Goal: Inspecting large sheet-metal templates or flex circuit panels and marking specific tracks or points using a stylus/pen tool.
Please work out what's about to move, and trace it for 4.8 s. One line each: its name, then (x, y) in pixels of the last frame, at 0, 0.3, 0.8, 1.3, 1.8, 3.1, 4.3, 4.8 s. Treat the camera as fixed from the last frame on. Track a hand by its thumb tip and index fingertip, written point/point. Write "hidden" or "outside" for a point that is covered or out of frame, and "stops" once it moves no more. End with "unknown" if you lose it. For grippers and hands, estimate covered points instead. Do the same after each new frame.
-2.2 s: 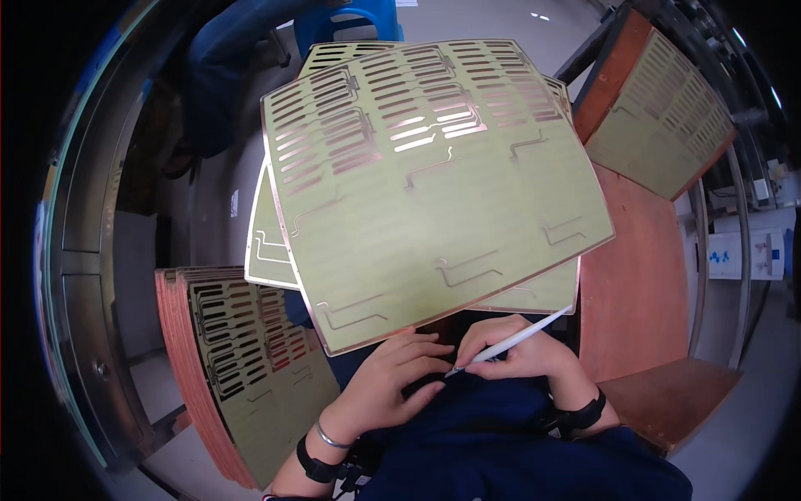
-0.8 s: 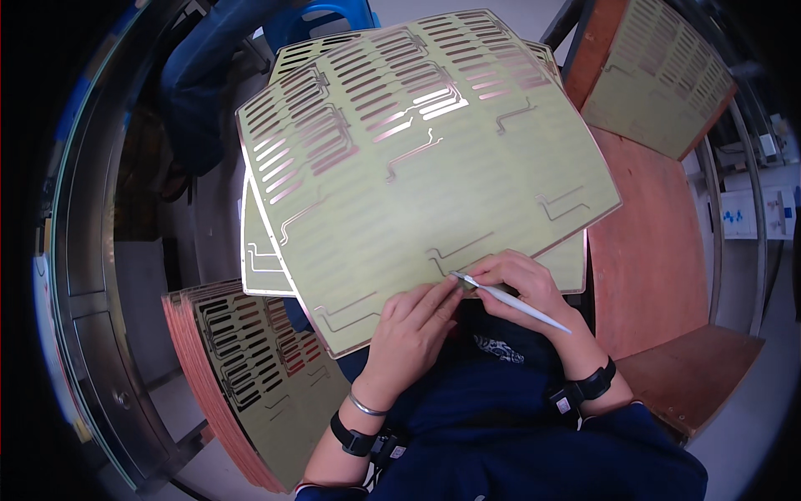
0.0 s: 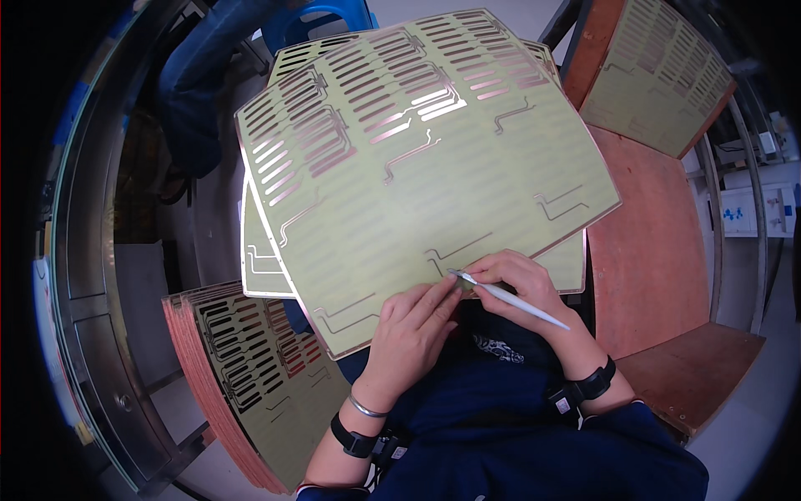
green circuit panel with copper tracks: (418, 169) (419, 169) (421, 167) (421, 168) (421, 166) (428, 183) stops
white pen-shaped knife: (511, 301) (530, 315) (524, 314) (531, 312) (528, 307) (540, 307) (567, 289) (593, 275)
left hand: (448, 325)/(459, 291) (450, 335)/(468, 306) (452, 333)/(472, 303) (461, 332)/(481, 302) (459, 327)/(479, 299) (476, 326)/(492, 296) (472, 294)/(474, 248) (472, 337)/(500, 306)
right hand: (479, 293)/(479, 280) (495, 304)/(493, 294) (492, 303)/(492, 293) (497, 302)/(500, 291) (497, 298)/(499, 287) (509, 296)/(510, 285) (532, 271)/(535, 265) (564, 253)/(565, 246)

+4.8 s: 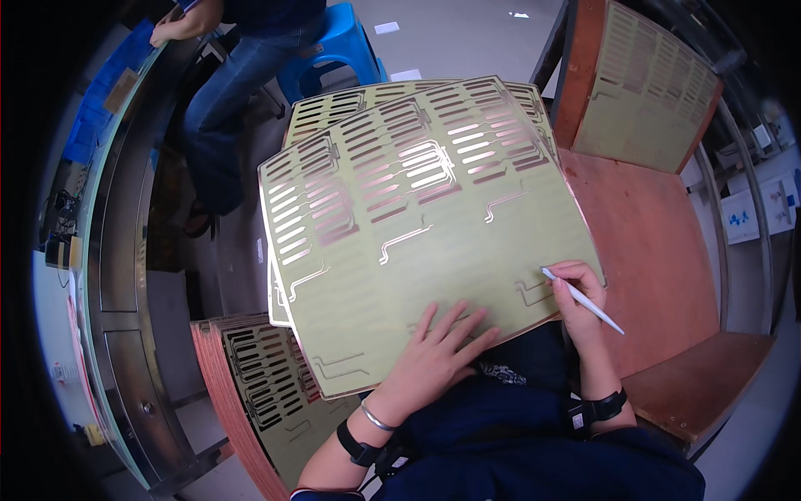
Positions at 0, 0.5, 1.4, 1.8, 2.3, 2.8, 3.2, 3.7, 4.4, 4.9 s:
green circuit panel with copper tracks: (423, 229) (428, 252) (440, 256) (438, 253) (436, 252) (437, 252) (437, 251) (438, 252) (436, 249) (448, 243)
white pen-shaped knife: (581, 298) (606, 283) (540, 342) (538, 341) (538, 341) (555, 335) (556, 333) (563, 338) (607, 322) (592, 308)
left hand: (471, 362)/(495, 332) (428, 404)/(457, 379) (481, 350)/(502, 329) (478, 345)/(501, 324) (478, 344)/(501, 324) (482, 343)/(504, 323) (498, 339)/(518, 316) (487, 355)/(510, 333) (517, 310)/(535, 273) (544, 308)/(567, 281)
right hand: (552, 281)/(553, 274) (580, 261)/(580, 256) (514, 333)/(514, 322) (515, 327)/(518, 318) (514, 326)/(518, 318) (529, 317)/(532, 307) (533, 318)/(537, 308) (535, 325)/(540, 315) (580, 300)/(584, 292) (575, 284)/(579, 278)

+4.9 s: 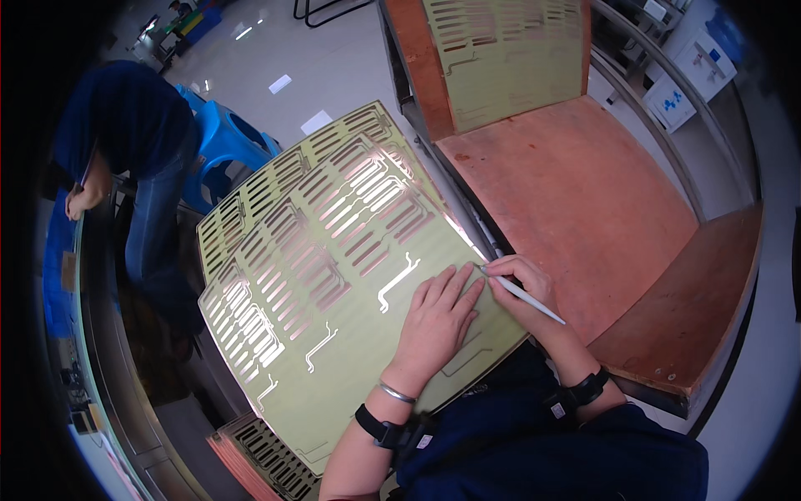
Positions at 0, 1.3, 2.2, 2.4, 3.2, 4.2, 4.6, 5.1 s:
white pen-shaped knife: (521, 294) (516, 290) (518, 295) (516, 293) (518, 295) (525, 288) (553, 275) (537, 280)
right hand: (492, 279)/(493, 272) (485, 277)/(487, 272) (487, 281)/(491, 275) (487, 280)/(491, 274) (486, 280)/(490, 276) (489, 275)/(492, 271) (523, 256)/(525, 248) (508, 265)/(507, 258)

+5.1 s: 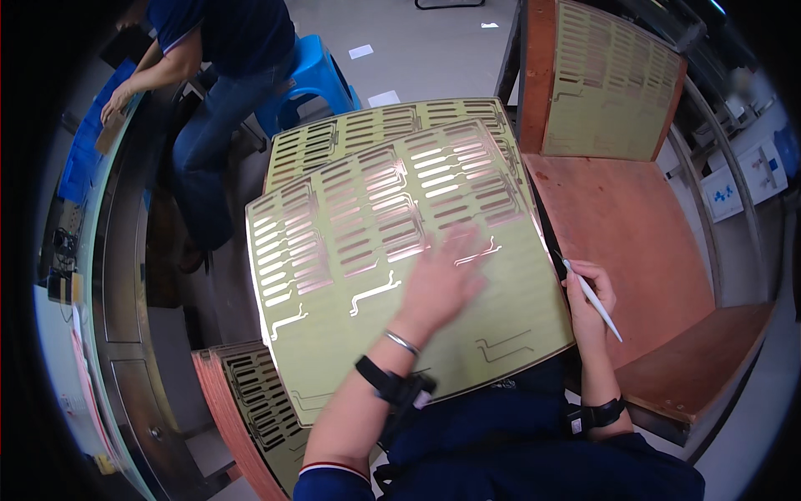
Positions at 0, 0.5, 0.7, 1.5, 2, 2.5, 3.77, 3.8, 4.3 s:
green circuit panel with copper tracks: (403, 266) (402, 269) (407, 267) (407, 258) (405, 265) (402, 264) (426, 247) (428, 247) (418, 265)
white pen-shaped knife: (591, 297) (599, 313) (590, 311) (590, 286) (558, 315) (550, 318) (559, 256) (564, 255) (613, 242)
left hand: (480, 278)/(491, 240) (263, 346)/(256, 331) (272, 369)/(270, 361) (279, 372)/(299, 370) (278, 377)/(297, 374) (276, 376)/(294, 373) (349, 337)/(361, 330) (349, 338)/(362, 332) (312, 389)/(342, 391)
right hand: (570, 276)/(571, 269) (590, 281)/(579, 275) (581, 283)/(575, 277) (585, 255)/(587, 237) (535, 301)/(534, 292) (531, 305)/(529, 293) (558, 248)/(562, 229) (561, 246)/(565, 228) (600, 224)/(600, 216)

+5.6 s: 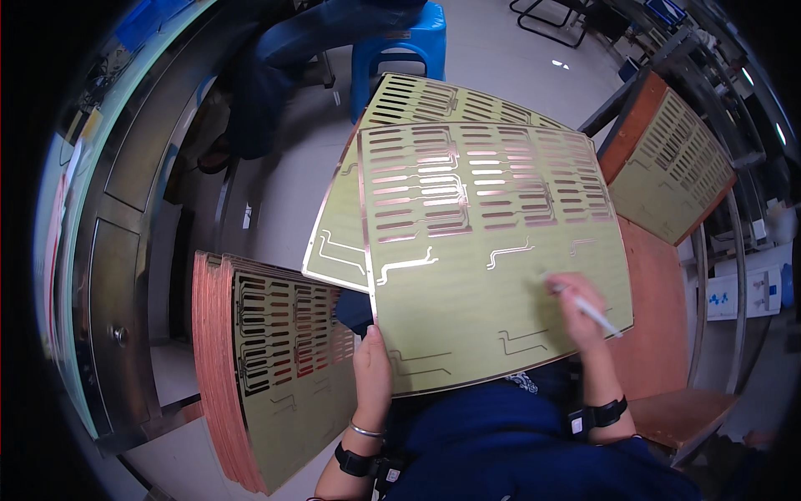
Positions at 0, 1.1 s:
white pen-shaped knife: (588, 308) (466, 341)
right hand: (561, 290)/(552, 281) (443, 337)/(435, 330)

